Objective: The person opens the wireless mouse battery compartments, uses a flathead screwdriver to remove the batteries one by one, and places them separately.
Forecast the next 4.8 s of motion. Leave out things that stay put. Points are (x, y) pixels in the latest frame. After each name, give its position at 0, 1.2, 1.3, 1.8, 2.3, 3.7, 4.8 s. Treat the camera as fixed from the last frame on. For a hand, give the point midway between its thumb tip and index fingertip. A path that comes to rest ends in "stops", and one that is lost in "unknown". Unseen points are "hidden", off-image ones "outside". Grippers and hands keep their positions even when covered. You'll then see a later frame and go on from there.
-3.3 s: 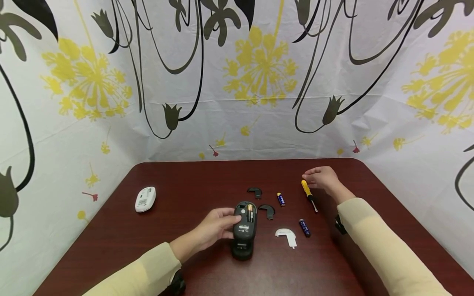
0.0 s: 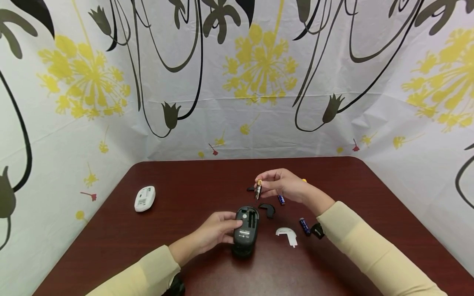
black wireless mouse: (246, 225) (243, 225) (243, 225) (241, 224) (232, 214) (203, 198) (199, 198)
black and gold battery: (258, 190) (291, 181) (292, 183) (290, 188) (289, 192) stops
left hand: (249, 222) (246, 221) (245, 221) (243, 219) (234, 210) (204, 195) (200, 194)
right hand: (261, 184) (296, 176) (297, 178) (294, 184) (293, 190) stops

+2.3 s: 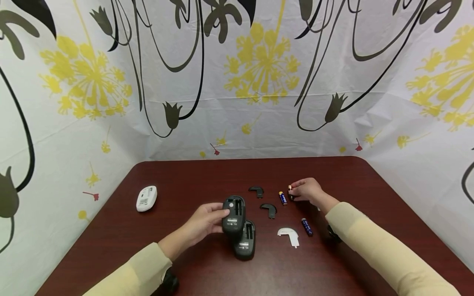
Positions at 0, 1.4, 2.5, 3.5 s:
black wireless mouse: (233, 215) (204, 198) (201, 198) (199, 199)
left hand: (235, 211) (205, 195) (201, 194) (199, 194)

